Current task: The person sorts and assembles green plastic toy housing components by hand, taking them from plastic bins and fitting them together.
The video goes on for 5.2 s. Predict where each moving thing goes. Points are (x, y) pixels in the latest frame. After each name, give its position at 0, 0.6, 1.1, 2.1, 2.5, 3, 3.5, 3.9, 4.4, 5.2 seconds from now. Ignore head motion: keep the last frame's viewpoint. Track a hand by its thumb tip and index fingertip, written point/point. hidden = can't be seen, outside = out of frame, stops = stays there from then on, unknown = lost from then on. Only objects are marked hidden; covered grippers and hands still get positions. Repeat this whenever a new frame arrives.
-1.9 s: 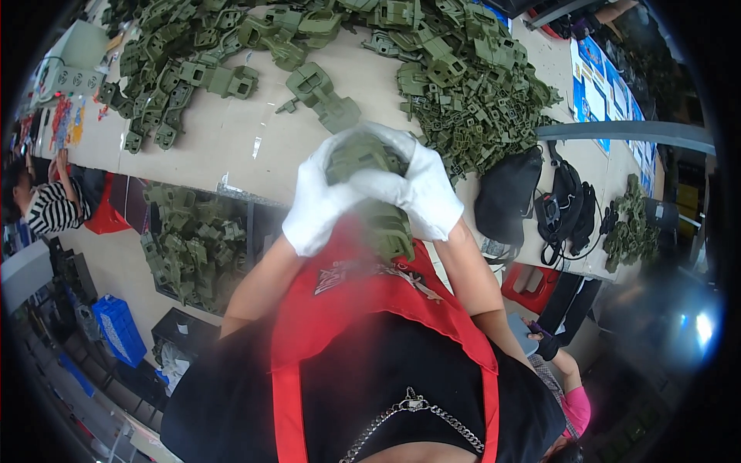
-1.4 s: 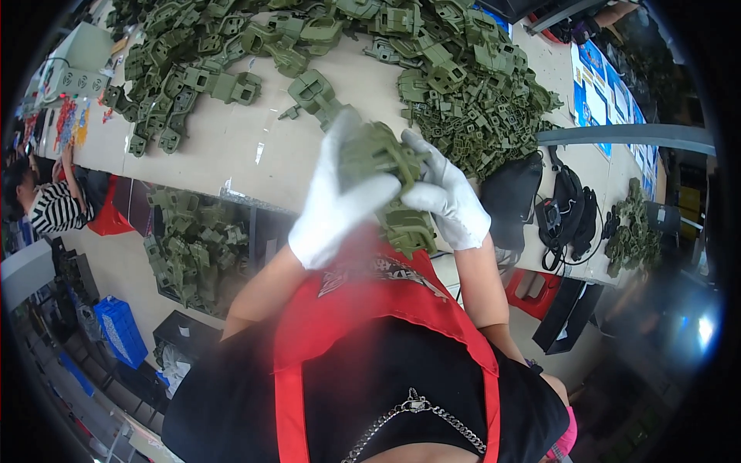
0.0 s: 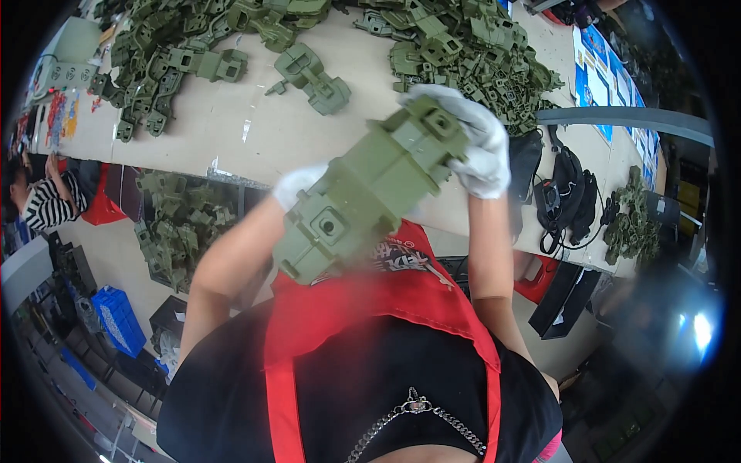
green toy vehicle body assembly: (370, 191) (396, 165) (368, 217) (374, 224) (364, 214) (460, 158) (493, 224) (540, 217) (583, 129) (591, 131)
green toy chassis housing: (313, 79) (313, 79) (313, 79) (313, 79) (313, 79) (313, 79) (313, 79) (313, 79) (313, 79) (311, 160)
left hand: (348, 146)/(385, 132) (366, 179)/(346, 109) (365, 221)/(356, 172) (369, 243)/(365, 184) (363, 233)/(387, 167) (401, 205)/(425, 152) (435, 214)/(480, 190) (435, 199)/(446, 148) (373, 158)/(357, 143) (308, 166)/(319, 146)
right hand: (445, 164)/(431, 99) (384, 188)/(409, 101) (380, 228)/(367, 175) (379, 248)/(371, 190) (379, 238)/(381, 200) (486, 198)/(516, 157) (496, 254)/(524, 228) (563, 235)/(555, 225) (597, 146)/(583, 136) (346, 155)/(319, 136)

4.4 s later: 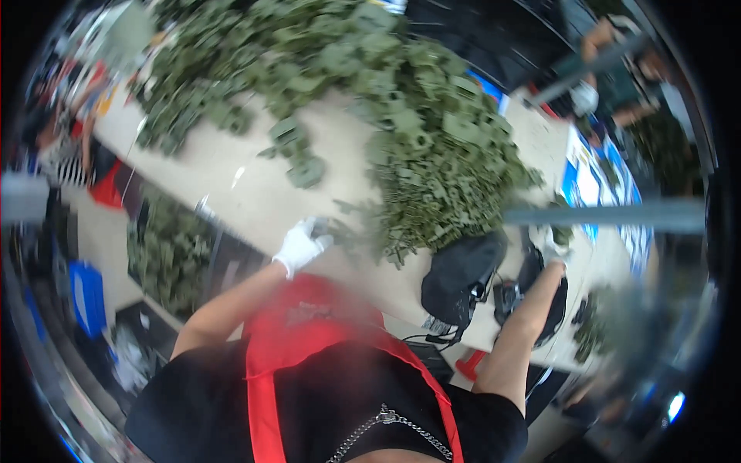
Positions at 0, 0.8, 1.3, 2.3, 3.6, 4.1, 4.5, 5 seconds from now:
green toy chassis housing: (298, 152) (264, 228) (255, 198) (248, 185) (248, 192) (251, 201) (240, 208) (220, 211)
left hand: (328, 236)/(320, 220) (266, 232)/(278, 217) (264, 216)/(251, 170) (251, 162)/(280, 167) (268, 204)/(261, 180) (268, 215)/(276, 197) (253, 212)/(260, 212) (242, 227)/(243, 220)
right hand: (574, 240)/(561, 230) (303, 229)/(287, 207) (266, 219)/(278, 197) (349, 179)/(367, 178) (272, 184)/(281, 182) (352, 220)/(362, 205) (281, 259)/(284, 242) (252, 249)/(265, 242)

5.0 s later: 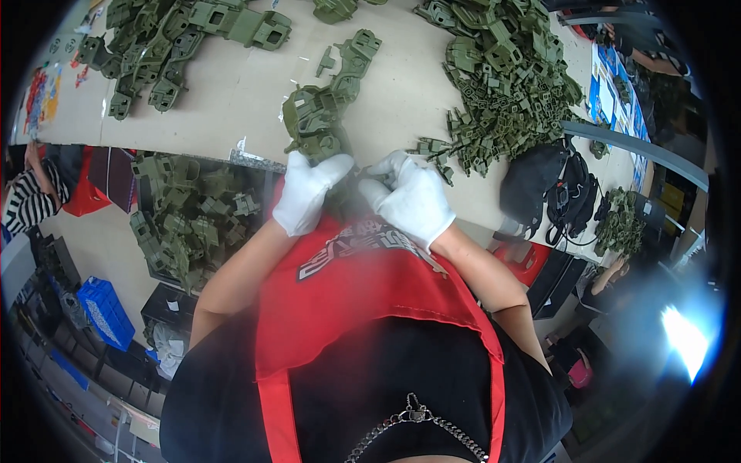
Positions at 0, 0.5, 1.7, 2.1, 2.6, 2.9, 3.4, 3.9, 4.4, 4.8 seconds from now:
green toy chassis housing: (323, 145) (303, 157) (309, 107) (311, 110) (309, 92) (296, 82) (313, 95) (318, 96) (317, 103) (304, 106)
green toy cover shell: (353, 66) (353, 66) (335, 97) (338, 95) (341, 76) (332, 67) (352, 81) (355, 81) (354, 91) (330, 92)
left hand: (350, 160)/(341, 150) (329, 175)/(332, 162) (270, 112)/(317, 67) (256, 124)/(328, 74) (226, 83)/(326, 35) (207, 98)/(308, 40) (245, 71)/(297, 43) (258, 79)/(307, 46) (257, 80)/(310, 45) (231, 80)/(297, 34)
right hand: (370, 185)/(378, 172) (347, 190)/(355, 188) (362, 85)/(357, 56) (371, 80)/(362, 50) (343, 39)/(345, 16) (336, 37)/(339, 5) (373, 67)/(375, 34) (374, 69)/(383, 34) (367, 81)/(372, 42) (336, 73)/(341, 39)

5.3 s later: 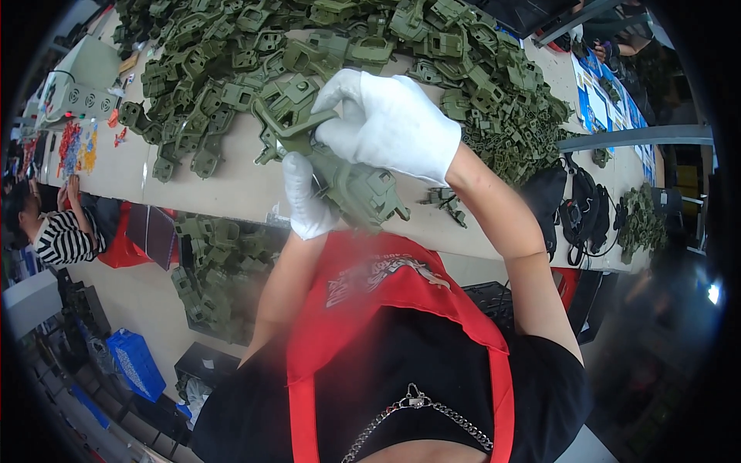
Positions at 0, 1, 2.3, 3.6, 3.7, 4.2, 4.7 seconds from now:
green toy chassis housing: (322, 162) (371, 221) (392, 226) (368, 226) (368, 227) (400, 198) (384, 234)
green toy cover shell: (332, 156) (378, 211) (396, 216) (372, 211) (373, 212) (397, 188) (382, 229)
left hand: (286, 156)/(319, 106) (369, 245)/(353, 189) (398, 255)/(367, 189) (384, 234)/(377, 188) (384, 232)/(377, 189) (354, 225)/(328, 177) (364, 228)/(352, 205)
right hand: (327, 133)/(328, 114) (394, 242)/(374, 188) (401, 235)/(386, 179) (383, 218)/(374, 166) (384, 214)/(377, 167) (444, 186)/(442, 165) (402, 212)/(396, 188)

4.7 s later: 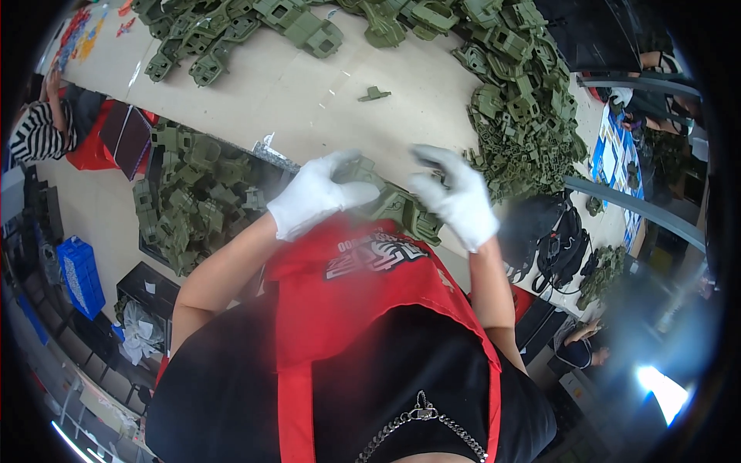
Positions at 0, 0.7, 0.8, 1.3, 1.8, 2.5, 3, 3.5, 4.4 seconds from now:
green toy chassis housing: (388, 203) (382, 209) (382, 208) (393, 191) (482, 156) (530, 212) (531, 165) (550, 87) hidden
green toy cover shell: (388, 197) (374, 198) (374, 198) (392, 184) (484, 150) (533, 204) (533, 159) (552, 84) hidden
green toy chassis housing: (300, 25) (300, 25) (300, 25) (300, 25) (300, 25) (300, 25) (300, 25) (300, 25) (356, 48)
left hand: (372, 190)/(361, 160) (370, 210)/(360, 167) (372, 208)/(366, 169) (390, 205)/(409, 137) (429, 191)/(435, 136) (512, 252)/(533, 154) (547, 189)/(532, 134) (556, 122)/(539, 96) (341, 74)/(351, 54)
right hand: (414, 187)/(414, 159) (372, 202)/(367, 173) (373, 200)/(371, 174) (378, 218)/(393, 165) (504, 180)/(513, 103) (512, 252)/(555, 181) (523, 201)/(547, 139) (527, 140)/(529, 128) (514, 113)/(510, 100)

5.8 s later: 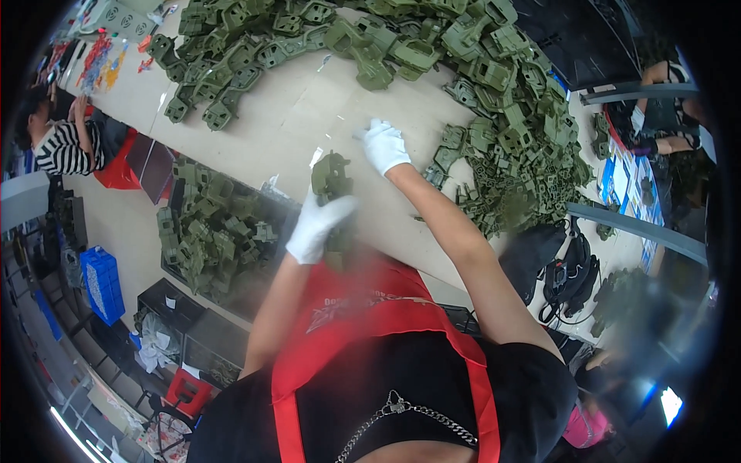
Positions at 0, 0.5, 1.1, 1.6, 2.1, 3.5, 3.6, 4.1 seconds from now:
green toy chassis housing: (335, 203) (384, 211) (426, 232) (422, 225) (391, 214) (398, 224) (400, 221) (352, 197)
small green plastic peg piece: (364, 134) (406, 180) (450, 202) hidden hidden hidden hidden hidden
green toy cover shell: (446, 156) (446, 156) (446, 156) (446, 156) (446, 156) (446, 156) (446, 156) (410, 138)
left hand: (341, 198)/(342, 184) (395, 219)/(386, 182) (424, 227)/(421, 194) (420, 229)/(414, 187) (382, 203)/(388, 193) (391, 227)/(395, 212) (393, 225)/(396, 210) (328, 177)/(337, 167)
right hand: (368, 141)/(365, 130) (399, 192)/(408, 180) (442, 206)/(448, 200) (441, 204)/(447, 191) (454, 185)/(466, 182) (405, 255)/(409, 251) (406, 253)/(409, 249) (394, 166)/(414, 156)

